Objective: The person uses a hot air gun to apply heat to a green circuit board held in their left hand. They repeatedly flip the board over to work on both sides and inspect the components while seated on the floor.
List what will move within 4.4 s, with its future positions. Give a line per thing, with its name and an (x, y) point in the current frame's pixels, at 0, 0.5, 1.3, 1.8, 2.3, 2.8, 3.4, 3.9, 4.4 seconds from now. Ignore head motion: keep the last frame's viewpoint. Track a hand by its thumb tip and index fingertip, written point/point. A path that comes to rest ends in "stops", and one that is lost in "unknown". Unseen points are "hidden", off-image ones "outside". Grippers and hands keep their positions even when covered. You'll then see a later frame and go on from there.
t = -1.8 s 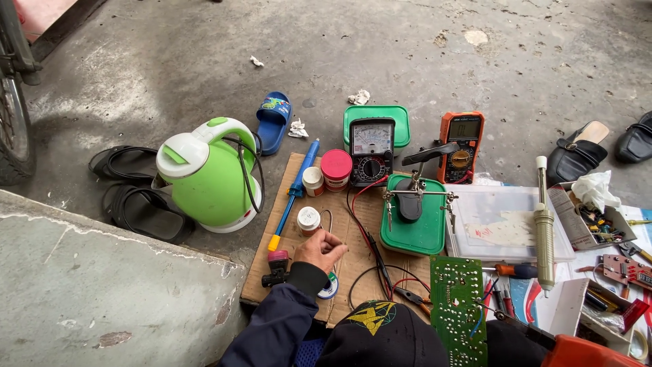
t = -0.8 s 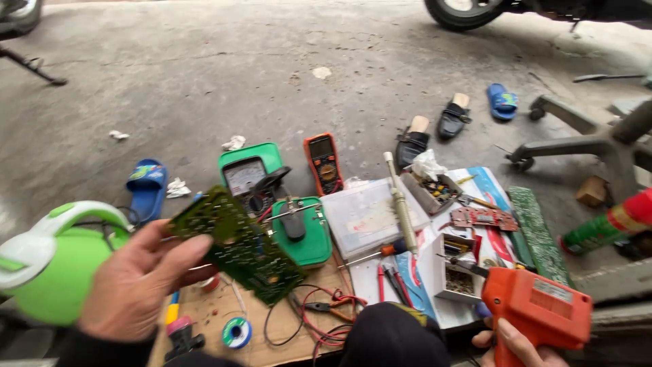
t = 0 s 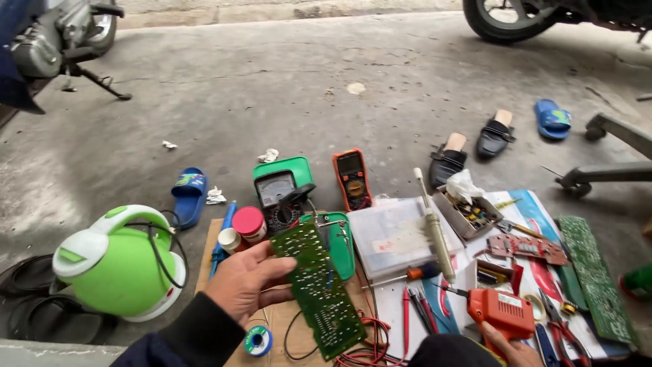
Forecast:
green and tan circuit board: (318, 290) (362, 253) (364, 255) (357, 257) (352, 258) (353, 260) (351, 261) (337, 253) (341, 256)
orange soldering gun: (500, 313) (493, 309) (469, 296) stops
left hand: (294, 260)/(301, 245) (327, 281)/(341, 265) (330, 237)/(338, 227) (329, 248)/(331, 233) (325, 254)/(321, 243) (327, 257)/(324, 245) (326, 258)/(321, 245) (316, 248)/(314, 241) (317, 250)/(315, 241)
right hand: (481, 359)/(482, 314) (407, 215)/(383, 222) (369, 222)/(362, 212) (360, 226)/(353, 213) (351, 233)/(346, 219) stops

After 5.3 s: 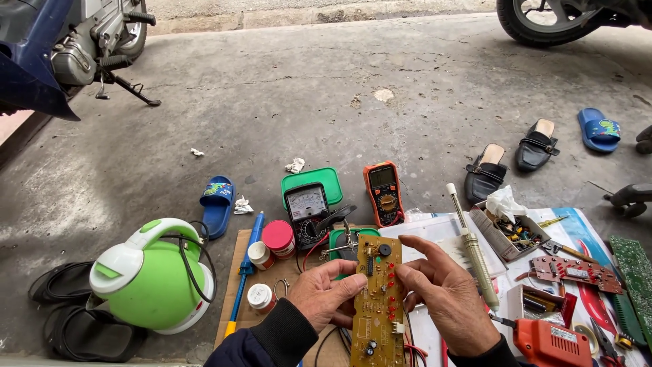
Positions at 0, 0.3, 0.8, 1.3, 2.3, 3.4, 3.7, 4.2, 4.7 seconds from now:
green and tan circuit board: (378, 301) (378, 303) (376, 306) (375, 308) (362, 263) (370, 303) (362, 341) outside outside
left hand: (363, 278)/(366, 272) (361, 274)/(366, 275) (350, 259)/(358, 252) (352, 263)/(357, 259) (343, 253)/(348, 249) (341, 271)/(347, 267) (355, 303)/(358, 300) (351, 315)/(363, 317) (351, 329)/(363, 331)
right hand: (402, 266)/(396, 239) (399, 268)/(394, 241) (394, 275)/(388, 247) (393, 277)/(388, 250) (378, 284)/(373, 260) (362, 334)/(380, 264) outside/(380, 294) outside/(378, 338) outside

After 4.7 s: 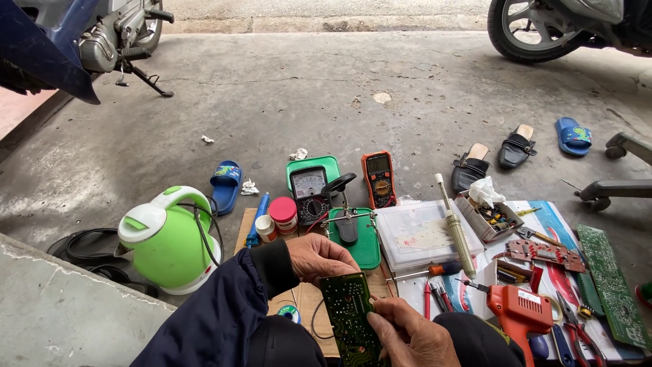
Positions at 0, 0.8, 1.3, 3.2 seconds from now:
green and tan circuit board: (351, 317) (361, 324) (365, 330) (359, 306)
orange soldering gun: (520, 310) (520, 310) (523, 316) (555, 305)
left hand: (349, 271)/(358, 277) (364, 280)/(368, 284) (364, 280)/(373, 286) (352, 260)/(364, 264)
right hand: (371, 320)/(368, 309) (556, 287)/(562, 289) (502, 326)/(502, 345) (514, 319)/(505, 331)

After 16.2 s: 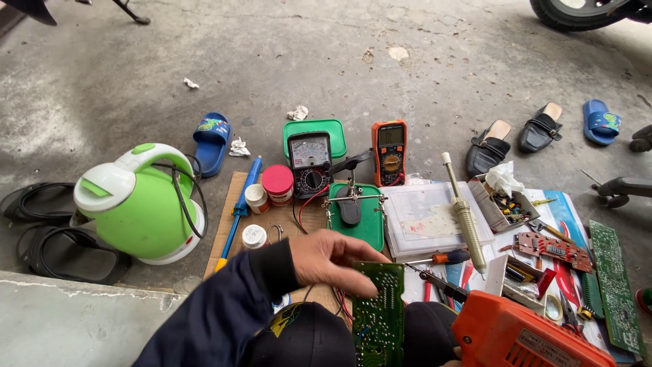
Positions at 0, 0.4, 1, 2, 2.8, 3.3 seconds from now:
green and tan circuit board: (378, 313) (423, 366) outside outside outside outside
orange soldering gun: hidden (523, 319) (512, 330) (539, 356) (531, 352) (527, 348)
left hand: (370, 279)/(390, 269) (416, 365)/(422, 355) outside outside outside/(431, 363) outside

